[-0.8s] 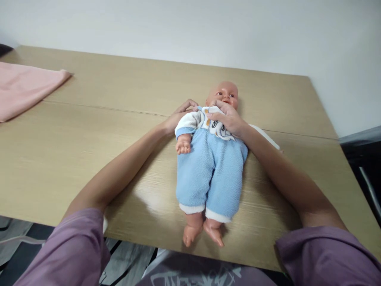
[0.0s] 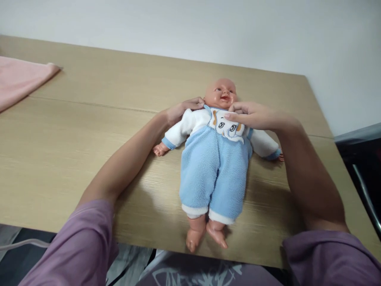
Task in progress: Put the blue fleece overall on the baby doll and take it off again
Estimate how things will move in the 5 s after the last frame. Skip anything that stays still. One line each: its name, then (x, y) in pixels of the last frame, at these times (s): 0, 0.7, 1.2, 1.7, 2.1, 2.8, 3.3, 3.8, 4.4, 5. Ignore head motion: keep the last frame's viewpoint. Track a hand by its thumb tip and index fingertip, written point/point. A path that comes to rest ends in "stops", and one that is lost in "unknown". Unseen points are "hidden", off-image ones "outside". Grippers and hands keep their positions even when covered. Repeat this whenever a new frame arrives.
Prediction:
blue fleece overall: (215, 164) (215, 164) (214, 164) (215, 165) (215, 165) (211, 162) (210, 162) (211, 161) (209, 164) (208, 162)
left hand: (209, 108)/(202, 108) (195, 118)/(191, 117) (173, 138)/(173, 122) (183, 146)/(185, 131) (193, 149)/(190, 135) (189, 137)/(183, 132) (218, 117)/(221, 111) (248, 126)/(247, 126) (249, 133)/(245, 126) (241, 124)/(233, 125)
right hand: (218, 119)/(232, 122) (219, 121)/(231, 125) (220, 122)/(231, 125) (218, 121)/(231, 126) (219, 120)/(230, 125) (220, 123)/(228, 124) (261, 150)/(266, 136) (271, 148)/(282, 137) (242, 137)/(248, 130) (249, 134)/(247, 138)

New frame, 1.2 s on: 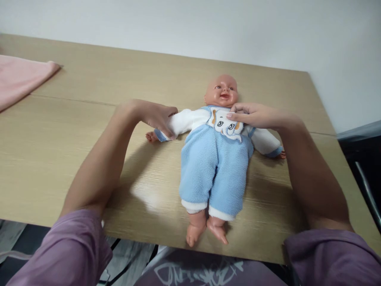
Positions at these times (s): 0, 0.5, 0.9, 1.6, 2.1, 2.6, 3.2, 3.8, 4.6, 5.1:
blue fleece overall: (215, 161) (216, 162) (216, 162) (212, 159) (211, 160) (211, 159) (210, 161) (209, 160) (206, 159) (206, 161)
left hand: (174, 136)/(174, 120) (184, 144)/(186, 129) (194, 146)/(190, 132) (190, 134)/(183, 130) (218, 114)/(221, 108) (249, 123)/(248, 124) (250, 130)/(246, 123) (242, 121)/(234, 122) (234, 112)/(233, 109) (230, 112)/(237, 101)
right hand: (220, 119)/(232, 123) (219, 118)/(232, 123) (220, 118)/(230, 122) (220, 120)/(229, 122) (262, 148)/(267, 134) (272, 145)/(283, 134) (243, 134)/(249, 128) (250, 131)/(247, 135) (243, 114)/(242, 121) unknown

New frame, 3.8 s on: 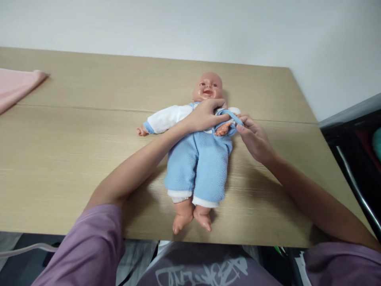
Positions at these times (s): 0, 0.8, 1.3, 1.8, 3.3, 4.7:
left hand: (228, 115)/(221, 117) (221, 108)/(219, 105) (217, 108)/(222, 97) (219, 110)/(221, 105) (232, 134)/(224, 133) (232, 138)/(244, 123)
right hand: (234, 123)/(234, 128) (229, 109)/(229, 117) unknown

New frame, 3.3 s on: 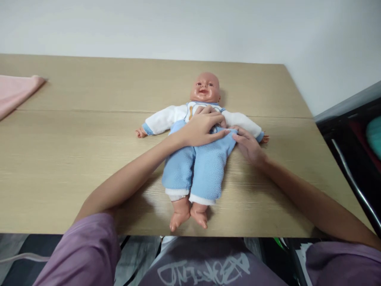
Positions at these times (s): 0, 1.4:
left hand: (229, 131)/(222, 130) (230, 135)/(241, 120)

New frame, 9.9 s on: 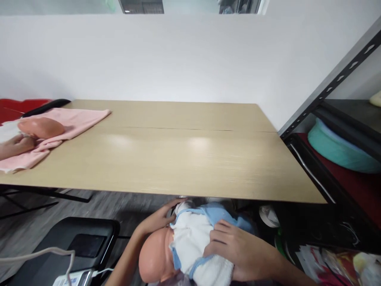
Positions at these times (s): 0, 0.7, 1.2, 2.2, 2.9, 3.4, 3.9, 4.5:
baby doll: (202, 242) (201, 238) (205, 237) (198, 235) (194, 242) (197, 244) (197, 246) (200, 247)
blue fleece overall: (221, 220) (215, 214) (220, 221) (225, 229) (222, 237) (223, 238) (226, 237) (229, 234)
left hand: (182, 215)/(187, 203) (191, 284)/(206, 236) (180, 249)/(194, 235) outside/(200, 257) (182, 210)/(172, 224) (183, 232)/(176, 233) (179, 235)/(174, 232) (181, 230)/(174, 231)
right hand: (215, 273)/(203, 258) (213, 255)/(207, 254) (227, 263)/(234, 261) (227, 217)/(222, 211) (186, 223)/(194, 216) (179, 213)/(179, 208) (192, 195)/(195, 202) (224, 203)/(219, 207)

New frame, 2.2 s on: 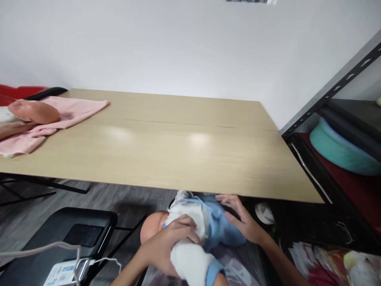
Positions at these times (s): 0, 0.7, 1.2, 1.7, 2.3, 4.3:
baby doll: (195, 229) (191, 236) (194, 238) (193, 239) (196, 241) (200, 232)
blue fleece overall: (222, 224) (219, 232) (219, 233) (223, 232) (226, 229) (234, 223)
left hand: outside/(196, 251) (180, 205)/(169, 217) (180, 226)/(173, 226) (176, 229)/(171, 226) (179, 224)/(172, 225) (182, 217)/(177, 219)
right hand: (224, 213)/(220, 207) (184, 217)/(192, 210) (177, 207)/(177, 202) (190, 190)/(193, 198) (222, 199)/(217, 203) (251, 212)/(254, 216)

